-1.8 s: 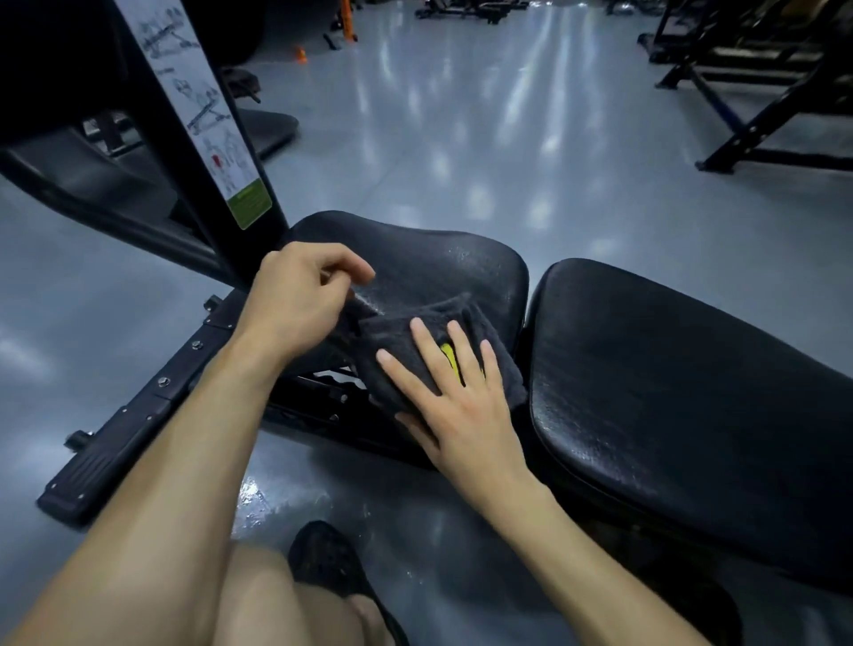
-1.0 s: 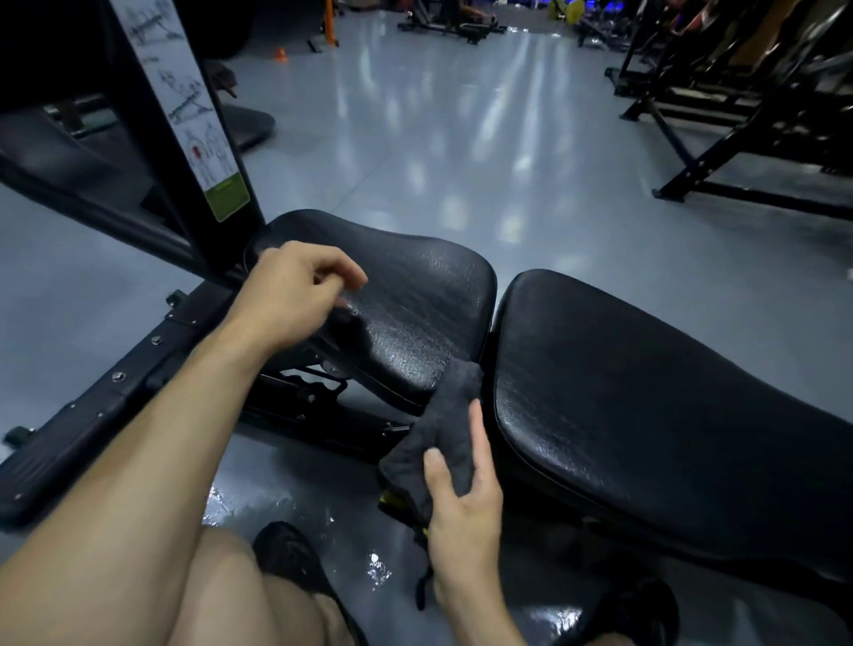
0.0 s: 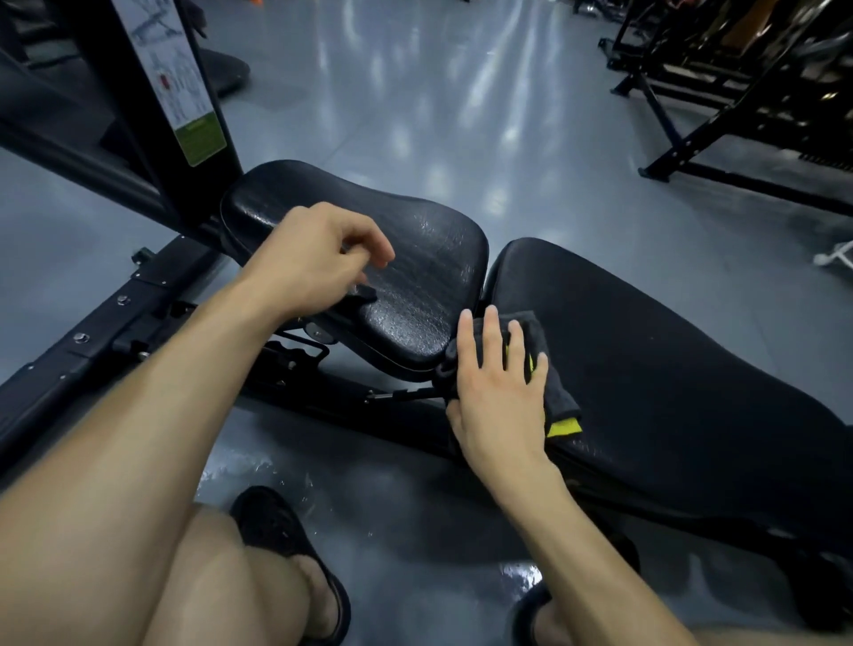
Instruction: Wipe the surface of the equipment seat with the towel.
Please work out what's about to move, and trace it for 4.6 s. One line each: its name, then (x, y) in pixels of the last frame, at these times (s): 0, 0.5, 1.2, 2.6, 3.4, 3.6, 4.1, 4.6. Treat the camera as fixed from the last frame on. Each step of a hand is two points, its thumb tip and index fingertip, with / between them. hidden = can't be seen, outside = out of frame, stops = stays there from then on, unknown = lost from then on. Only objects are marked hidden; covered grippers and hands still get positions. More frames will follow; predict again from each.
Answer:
gray and yellow towel: (513, 376) (510, 369) (576, 440) (581, 450) (642, 466) (749, 496) (774, 504) (765, 496)
left hand: (357, 248)/(392, 262) (404, 272)/(432, 283) (493, 300)/(522, 317) (493, 321)/(520, 342) (606, 379)/(637, 402) (629, 399)/(659, 420) (714, 456)/(730, 452) (717, 455)/(742, 458)
right hand: (456, 409)/(472, 320) (458, 389)/(479, 307) (547, 453)/(606, 413) (577, 425)/(617, 500) (663, 461)/(724, 523) (776, 486)/(827, 539) (804, 495)/(847, 550) (771, 483)/(812, 536)

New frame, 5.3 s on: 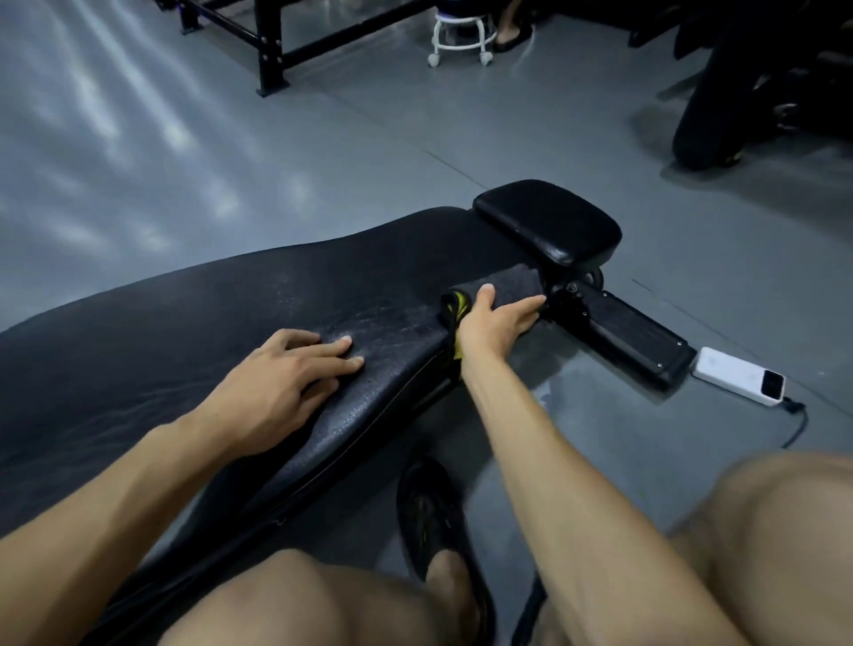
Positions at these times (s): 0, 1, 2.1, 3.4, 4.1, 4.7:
gray and yellow towel: (490, 301) (529, 287) (474, 217) (510, 267) (640, 242) (604, 230)
left hand: (336, 383)/(363, 360) (457, 269)/(464, 262) (456, 271)/(462, 263) (454, 274)/(443, 266) (497, 257)/(490, 254) (494, 257)/(491, 251)
right hand: (488, 284)/(543, 300) (534, 253)/(551, 250) (472, 205)/(479, 201) (501, 264)/(490, 249) (658, 216)/(646, 214) (609, 211)/(631, 216)

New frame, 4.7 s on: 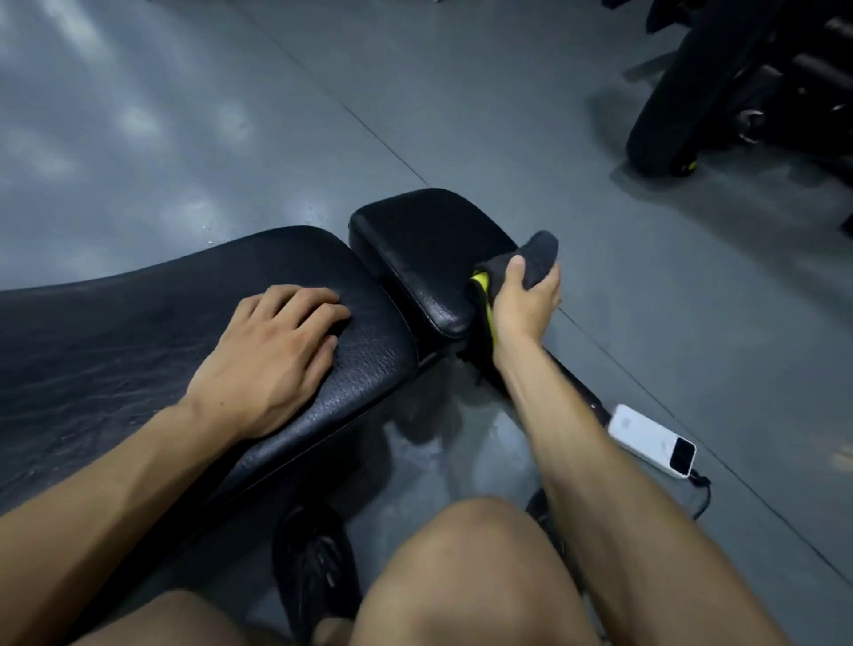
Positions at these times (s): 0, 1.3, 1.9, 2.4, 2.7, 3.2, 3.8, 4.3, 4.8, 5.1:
gray and yellow towel: (513, 280) (428, 244) (408, 221) (429, 257) (403, 235) (420, 253) (328, 360) (219, 375) (205, 323) (149, 394)
left hand: (331, 340)/(339, 318) (332, 339)/(344, 310) (329, 334)/(343, 310) (330, 337)/(345, 312) (328, 337)/(343, 314) (296, 357)/(319, 334) (138, 446)/(183, 433) outside/(2, 426) outside outside
right hand: (519, 260)/(549, 263) (395, 283)/(376, 246) (369, 228)/(359, 194) (386, 274)/(370, 227) (358, 248)/(354, 202) (383, 257)/(363, 230) (283, 393)/(249, 341) (186, 432)/(130, 365) (141, 372)/(119, 305) (121, 439)/(48, 378)

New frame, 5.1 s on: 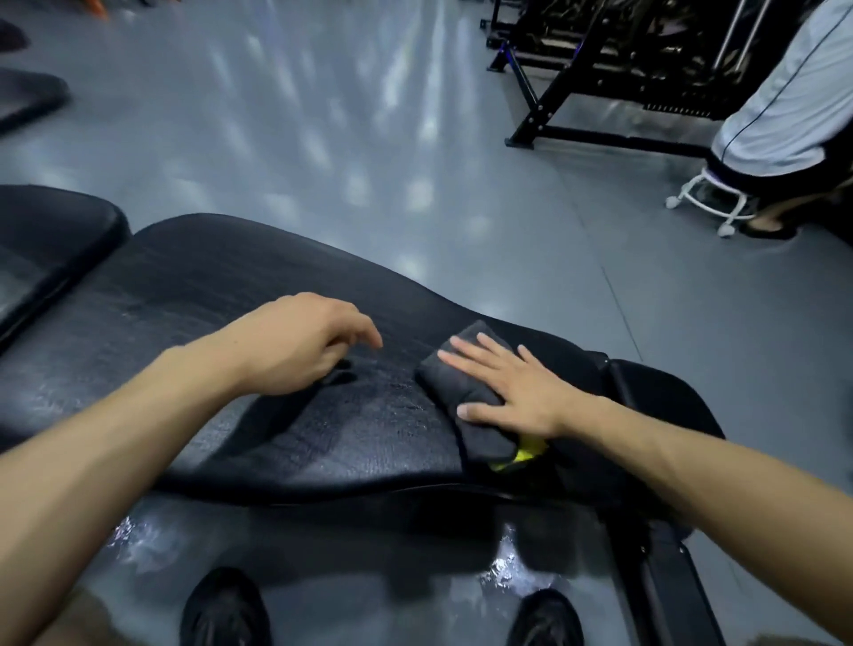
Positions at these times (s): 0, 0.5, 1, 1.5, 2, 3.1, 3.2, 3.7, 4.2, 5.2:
gray and yellow towel: (485, 393) (370, 432) (369, 410) (348, 416) (398, 359) (404, 348) (423, 340) (428, 348) (434, 348) (413, 391)
left hand: (337, 341)/(380, 346) (293, 324)/(338, 329) (253, 324)/(295, 322) (268, 310)/(308, 309) (213, 332)/(264, 329) (279, 322)/(328, 322) (281, 321)/(328, 321) (285, 319)/(328, 320) (281, 319)/(324, 322) (189, 365)/(260, 360)
right hand: (459, 406)/(445, 349) (353, 454)/(332, 383) (355, 435)/(339, 366) (301, 439)/(316, 361) (402, 325)/(435, 305) (420, 301)/(436, 292) (444, 290)/(457, 277) (423, 318)/(455, 328) (451, 297)/(470, 299) (382, 432)/(391, 400)

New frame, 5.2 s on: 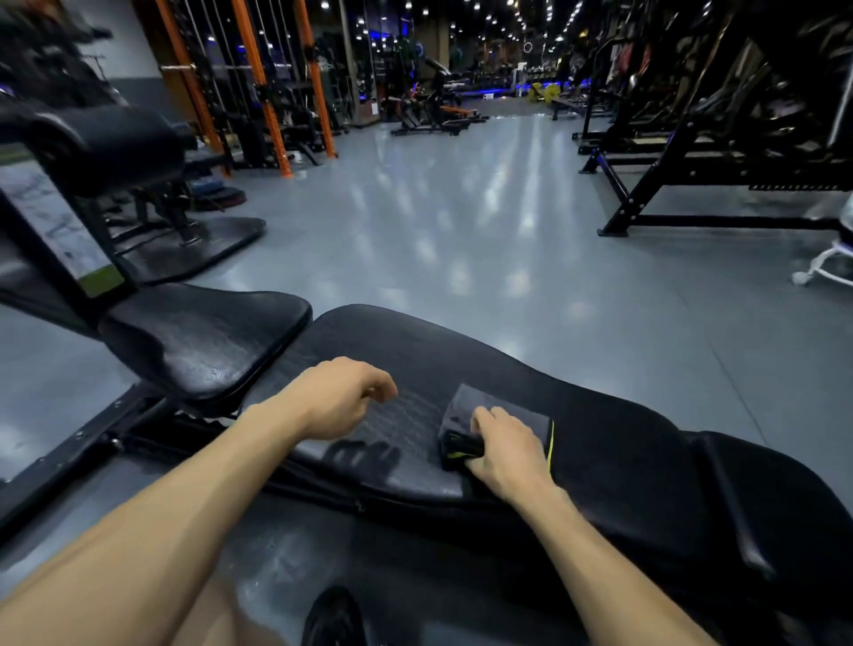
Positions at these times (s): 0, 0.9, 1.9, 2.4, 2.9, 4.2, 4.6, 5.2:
gray and yellow towel: (496, 429) (387, 376) (294, 360) (245, 378) (236, 377) (138, 327) (189, 299) (149, 280)
left hand: (356, 390)/(394, 392) (300, 346)/(328, 341) (259, 319)/(288, 319) (223, 327)/(251, 323) (181, 329)/(207, 321) (76, 319)/(103, 311) (57, 320)/(83, 310) (33, 319)/(63, 305)
right hand: (471, 459)/(479, 434) (367, 412)/(351, 361) (279, 397)/(261, 352) (229, 408)/(214, 373) (207, 388)/(223, 354) (110, 345)/(122, 312) (152, 290)/(183, 285) (127, 267)/(149, 284)

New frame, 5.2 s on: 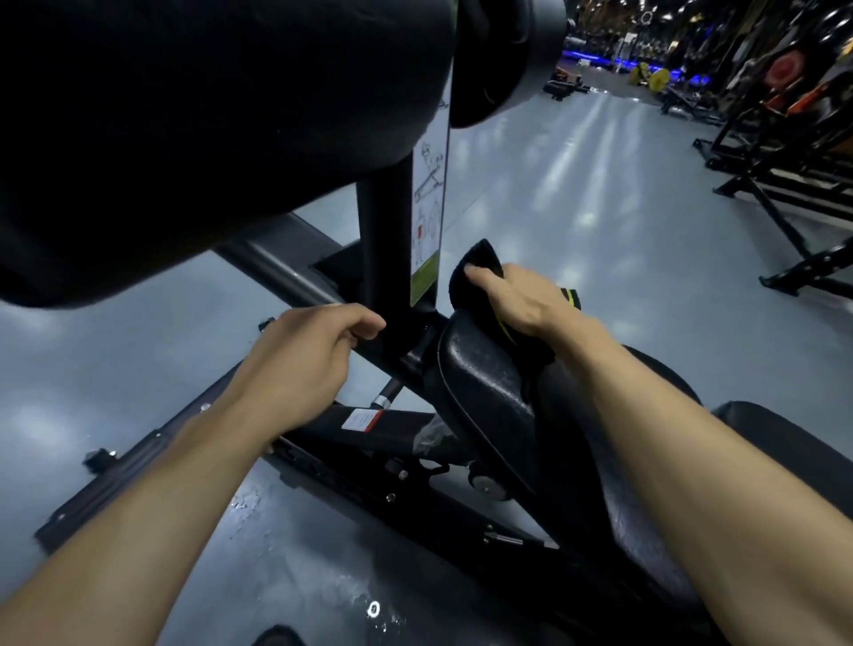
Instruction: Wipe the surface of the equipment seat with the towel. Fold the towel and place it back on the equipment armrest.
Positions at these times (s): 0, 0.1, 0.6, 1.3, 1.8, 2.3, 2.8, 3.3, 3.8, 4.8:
gray and yellow towel: (500, 300) (491, 303) (484, 484) outside (707, 563) (677, 446) (760, 270) hidden hidden outside
left hand: (336, 335)/(383, 319) (340, 332)/(385, 316) (352, 358)/(405, 335) outside/(779, 546) (716, 494)/(728, 497) (671, 360)/(638, 396) (772, 259)/(794, 280) unknown
right hand: (466, 266)/(492, 305) (445, 276)/(479, 307) (434, 541)/(424, 514) outside/(704, 476) (767, 497)/(687, 412) (742, 385)/(681, 391) (821, 216)/(743, 248) unknown

